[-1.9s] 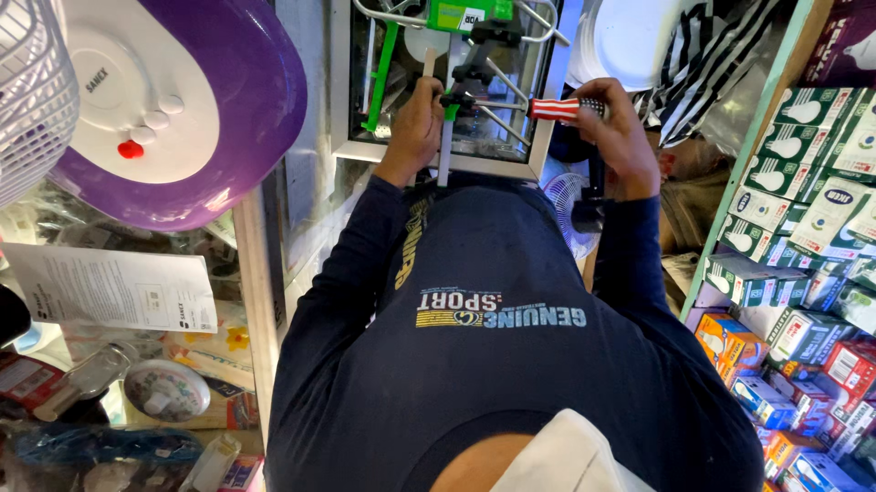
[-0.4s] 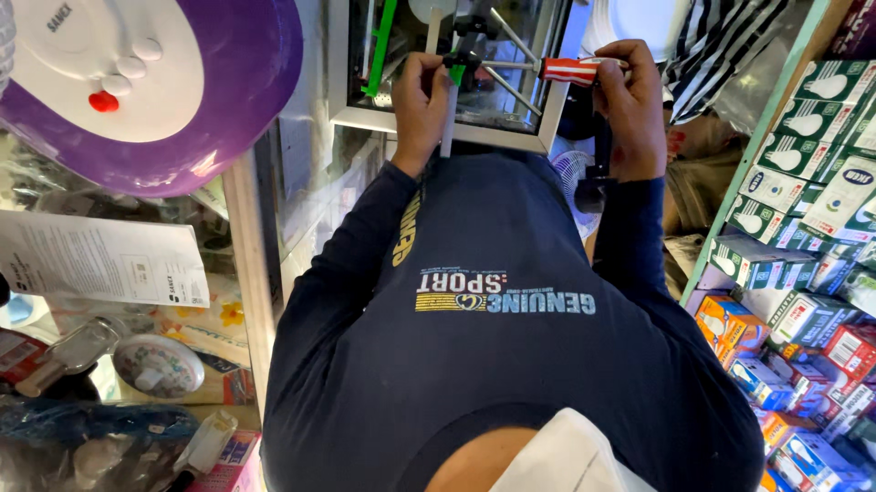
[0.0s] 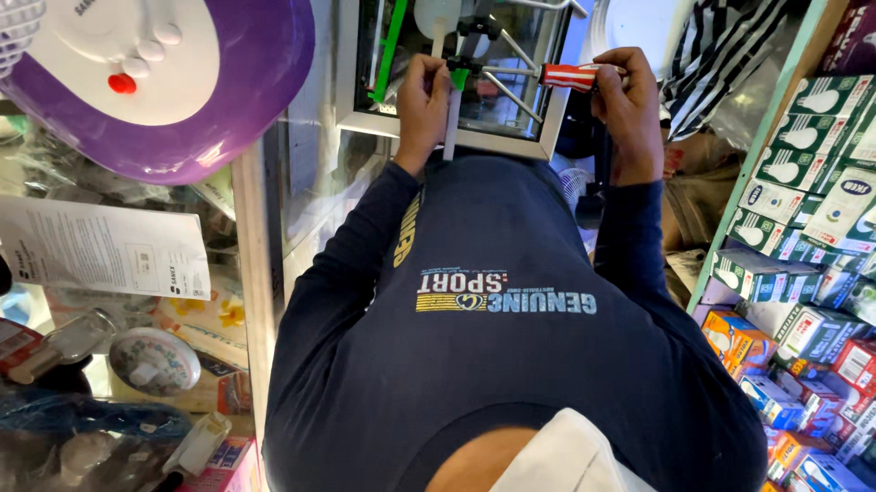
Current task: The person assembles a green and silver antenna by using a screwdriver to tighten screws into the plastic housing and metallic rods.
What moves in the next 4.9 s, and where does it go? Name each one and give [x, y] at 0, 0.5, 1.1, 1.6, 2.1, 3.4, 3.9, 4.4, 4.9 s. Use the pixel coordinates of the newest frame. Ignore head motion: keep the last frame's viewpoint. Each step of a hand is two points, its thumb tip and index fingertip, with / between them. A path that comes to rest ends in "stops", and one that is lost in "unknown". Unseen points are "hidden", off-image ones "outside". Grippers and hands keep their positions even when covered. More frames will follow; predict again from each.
green and silver antenna: [474, 25] [473, 24] [484, 1] outside outside outside outside outside outside
right hand: [603, 65]/[598, 62] [604, 64]/[600, 62] [606, 62]/[597, 67] [603, 69]/[597, 65] [597, 79]/[597, 68] [591, 80]/[599, 59] [600, 74]/[598, 61] [591, 86]/[599, 66] [596, 72]/[598, 66]

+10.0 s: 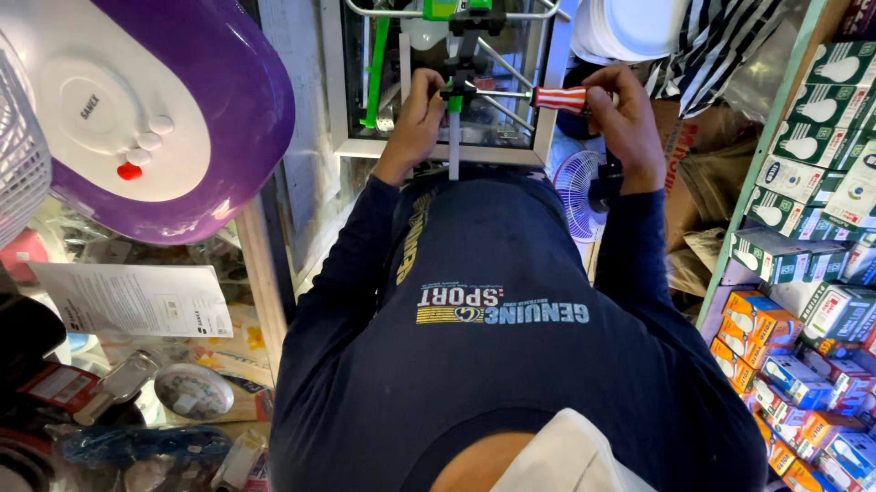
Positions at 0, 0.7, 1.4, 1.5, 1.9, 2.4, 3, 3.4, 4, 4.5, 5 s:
right hand: [590, 92]/[588, 82] [587, 92]/[589, 83] [585, 105]/[591, 79] [588, 99]/[590, 84] [589, 101]/[591, 85] [587, 103]/[592, 82] [602, 91]/[592, 84] [600, 86]/[591, 86] [590, 97]/[589, 90] [580, 111]/[588, 87] [587, 98]/[589, 87]

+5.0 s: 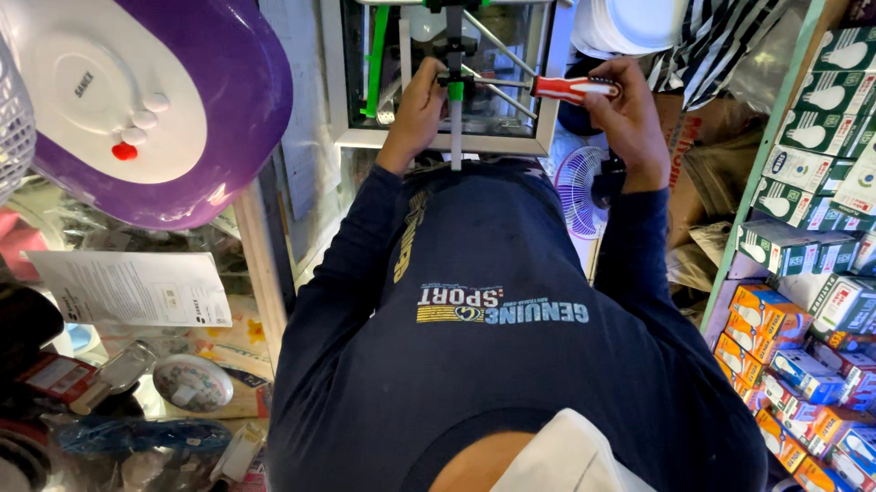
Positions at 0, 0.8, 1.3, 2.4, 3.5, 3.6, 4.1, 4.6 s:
green and silver antenna: [454, 8] [460, 24] [459, 34] [462, 35] outside outside [455, 6] [459, 8]
left hand: [446, 81]/[448, 79] [449, 78]/[449, 62] [448, 83]/[444, 61] [445, 84]/[446, 82] [447, 82]/[451, 64] [445, 81]/[451, 69] [442, 80]/[456, 68] [444, 84]/[448, 64]
right hand: [592, 90]/[594, 78] [597, 85]/[604, 71] [613, 76]/[616, 66] [598, 74]/[593, 74] [603, 71]/[596, 70] [595, 88]/[597, 71] [589, 83]/[592, 64] [598, 61]/[590, 60]

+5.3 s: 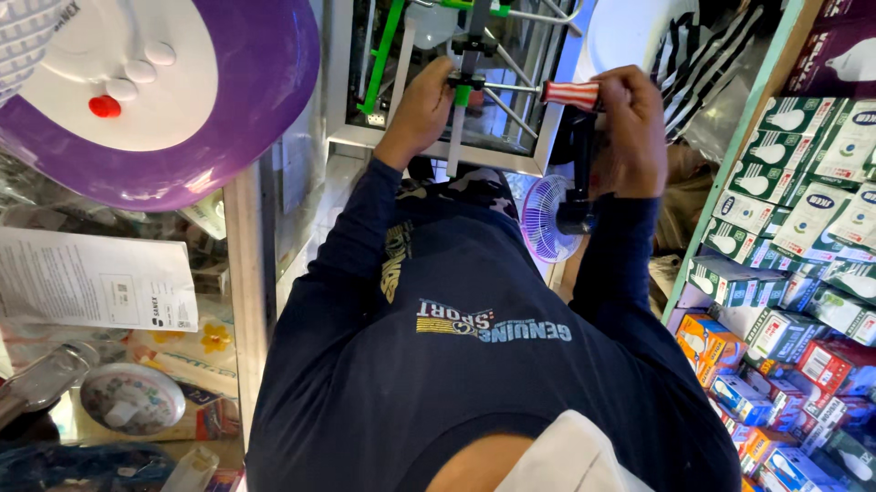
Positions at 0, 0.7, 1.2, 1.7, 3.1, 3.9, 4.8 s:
screwdriver with American flag handle: [561, 93] [564, 97] [565, 90] [557, 90] [548, 90] [551, 99] [591, 94]
green and silver antenna: [478, 12] [488, 8] [493, 8] [472, 11] [443, 30] [465, 27] [434, 27]
left hand: [450, 84]/[456, 69] [451, 75]/[449, 76] [455, 72]/[449, 75] [453, 80]/[454, 73] [436, 84]/[438, 72] [443, 82]/[441, 77] [452, 83]/[437, 56]
right hand: [603, 83]/[595, 81] [597, 110]/[601, 85] [608, 90]/[604, 81] [600, 95]/[597, 81] [592, 94]/[589, 78] [586, 114]/[590, 89] [613, 122]/[623, 99]

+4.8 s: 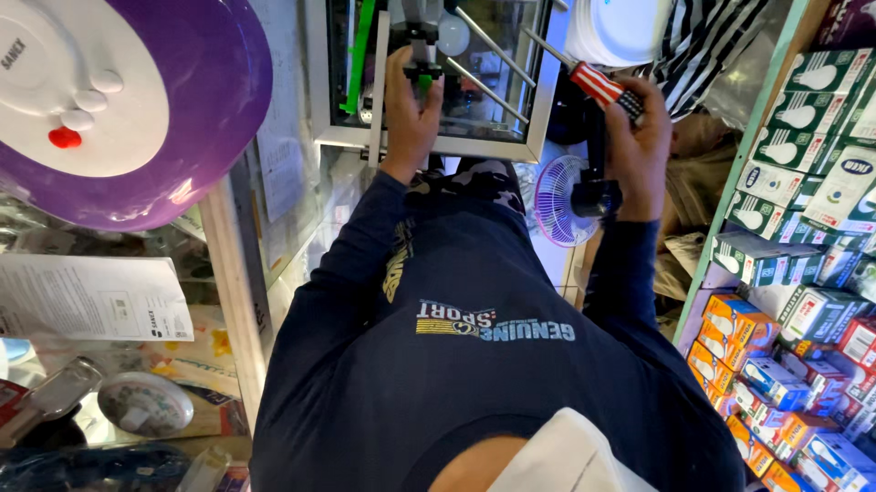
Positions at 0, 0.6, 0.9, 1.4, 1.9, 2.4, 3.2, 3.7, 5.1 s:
screwdriver with American flag handle: [586, 78] [549, 51] [540, 62] [498, 58] stops
green and silver antenna: [416, 21] [406, 43] [413, 60] [412, 63] [410, 65] [401, 56] [424, 58] [430, 51] [417, 35]
flat silver metal bar: [378, 86] [378, 86] [378, 86] [378, 86] [378, 86] [378, 86] [378, 86] [378, 86] [468, 123]
left hand: [439, 78]/[422, 50] [438, 82]/[432, 84] [440, 81]/[433, 79] [438, 79]/[429, 80] [435, 79]/[431, 82] [428, 73]/[421, 56] [445, 82]/[424, 57] [450, 77]/[421, 38] [424, 47]/[426, 34]
right hand: [611, 105]/[621, 80] [535, 60]/[556, 42] [547, 71]/[559, 62] [516, 140]/[523, 130] [518, 137]/[523, 131] [524, 120]/[524, 113] [487, 142]/[486, 137] [464, 146]/[463, 137] [463, 183]/[475, 158]

